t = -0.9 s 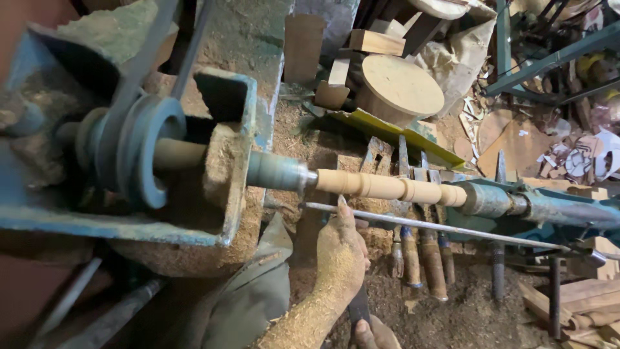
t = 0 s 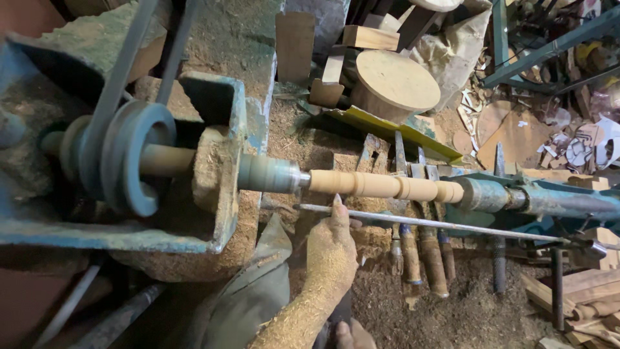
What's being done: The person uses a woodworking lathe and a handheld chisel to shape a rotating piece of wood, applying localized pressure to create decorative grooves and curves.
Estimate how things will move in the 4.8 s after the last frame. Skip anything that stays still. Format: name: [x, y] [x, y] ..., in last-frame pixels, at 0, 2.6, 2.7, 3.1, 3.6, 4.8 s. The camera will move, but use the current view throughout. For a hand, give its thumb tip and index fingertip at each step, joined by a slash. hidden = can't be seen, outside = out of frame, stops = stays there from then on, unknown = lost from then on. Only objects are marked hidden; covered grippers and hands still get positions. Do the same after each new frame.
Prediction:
long flat steel chisel: [342, 302] hidden outside outside outside outside
left hand: [339, 204]/[358, 232] outside outside outside outside [346, 265]/[363, 273]

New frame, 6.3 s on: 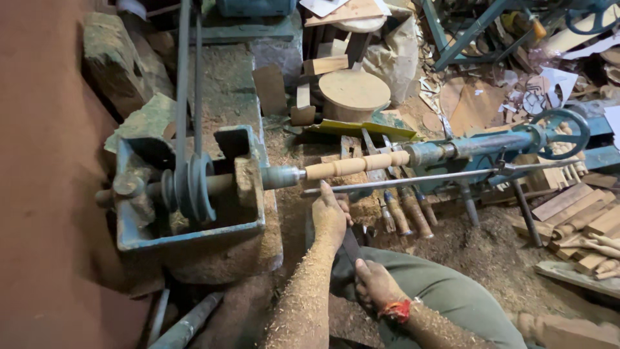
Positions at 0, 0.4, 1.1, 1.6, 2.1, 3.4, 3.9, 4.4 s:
long flat steel chisel: [351, 244] [356, 243] [328, 255] [339, 249] [325, 255] [347, 245] [327, 253] [338, 248]
right hand: [359, 261]/[360, 279] [364, 254]/[367, 273] [329, 272]/[319, 295] [345, 267]/[340, 284] [327, 272]/[319, 291] [352, 257]/[356, 272] [326, 271]/[318, 287] [342, 265]/[340, 278]

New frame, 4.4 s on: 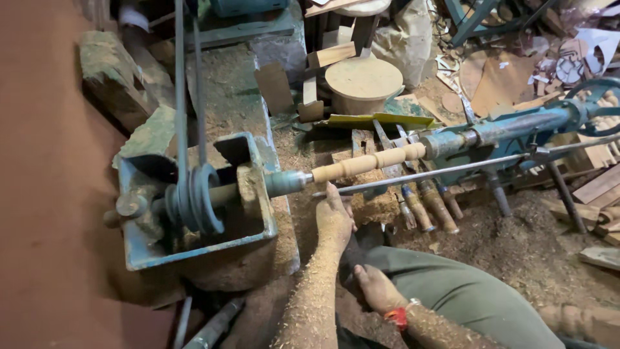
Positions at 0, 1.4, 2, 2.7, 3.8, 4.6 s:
right hand: [357, 267]/[357, 281] [354, 266]/[355, 283] [350, 264]/[350, 275] [352, 264]/[353, 281] [364, 261]/[369, 272] [349, 268]/[350, 283]

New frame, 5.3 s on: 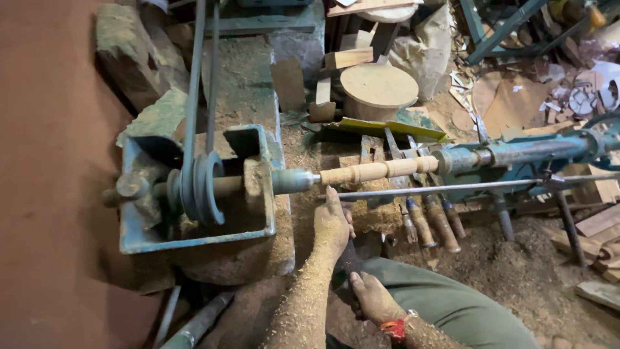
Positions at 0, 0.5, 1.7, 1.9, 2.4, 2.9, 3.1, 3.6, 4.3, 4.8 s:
long flat steel chisel: [350, 258] [350, 256] [360, 249] [357, 251] [334, 262] [351, 256] [354, 254] [336, 259] [347, 255] [330, 261]
left hand: [330, 190]/[352, 210] [329, 190]/[351, 211] [321, 188]/[349, 206] [322, 188]/[350, 207] [332, 189]/[344, 217] [326, 188]/[349, 210] [321, 188]/[348, 207] [328, 187]/[341, 216] [323, 186]/[347, 208] [333, 186]/[340, 218]
right hand: [353, 275]/[351, 288] [355, 274]/[352, 289] [366, 265]/[371, 281] [360, 268]/[365, 279] [332, 279]/[327, 294] [355, 271]/[355, 288] [360, 269]/[361, 286] [337, 275]/[332, 291] [352, 271]/[351, 288] [330, 277]/[322, 293]

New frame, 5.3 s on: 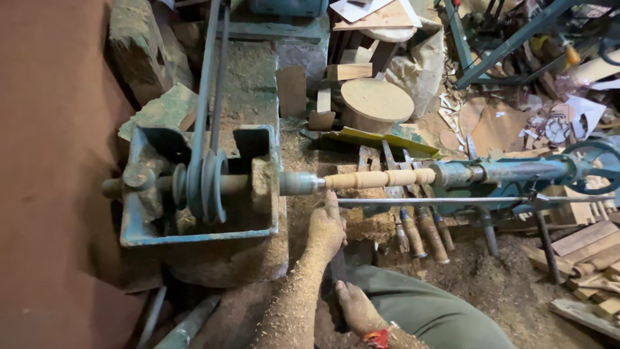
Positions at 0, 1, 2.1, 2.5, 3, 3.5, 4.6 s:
right hand: [340, 282]/[337, 295] [323, 285]/[314, 300] [322, 285]/[309, 299] [322, 283]/[314, 299] [340, 280]/[337, 297] [334, 281]/[330, 288] [334, 283]/[328, 297]

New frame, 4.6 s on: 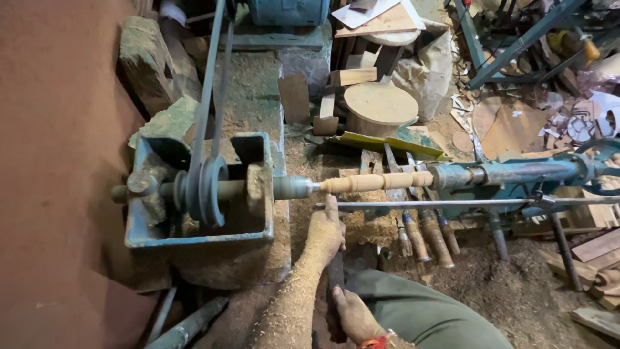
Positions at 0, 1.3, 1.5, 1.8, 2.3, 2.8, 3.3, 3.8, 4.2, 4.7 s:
long flat steel chisel: [335, 271] [351, 265] [345, 265] [328, 269] [334, 268] [347, 265] [327, 270] [336, 268] [349, 267] [347, 265]
left hand: [331, 196]/[346, 220] [327, 194]/[349, 216] [328, 195]/[348, 219] [338, 196]/[341, 227] [339, 195]/[348, 221] [331, 194]/[352, 217] [344, 197]/[345, 229] [341, 194]/[347, 227] [337, 195]/[352, 226] [336, 194]/[353, 216]
right hand: [337, 287]/[331, 301] [354, 281]/[356, 305] [346, 285]/[343, 300] [324, 288]/[310, 299] [332, 286]/[326, 301] [351, 283]/[348, 302] [321, 287]/[303, 295] [335, 285]/[325, 299] [351, 284]/[345, 303] [348, 281]/[347, 300]

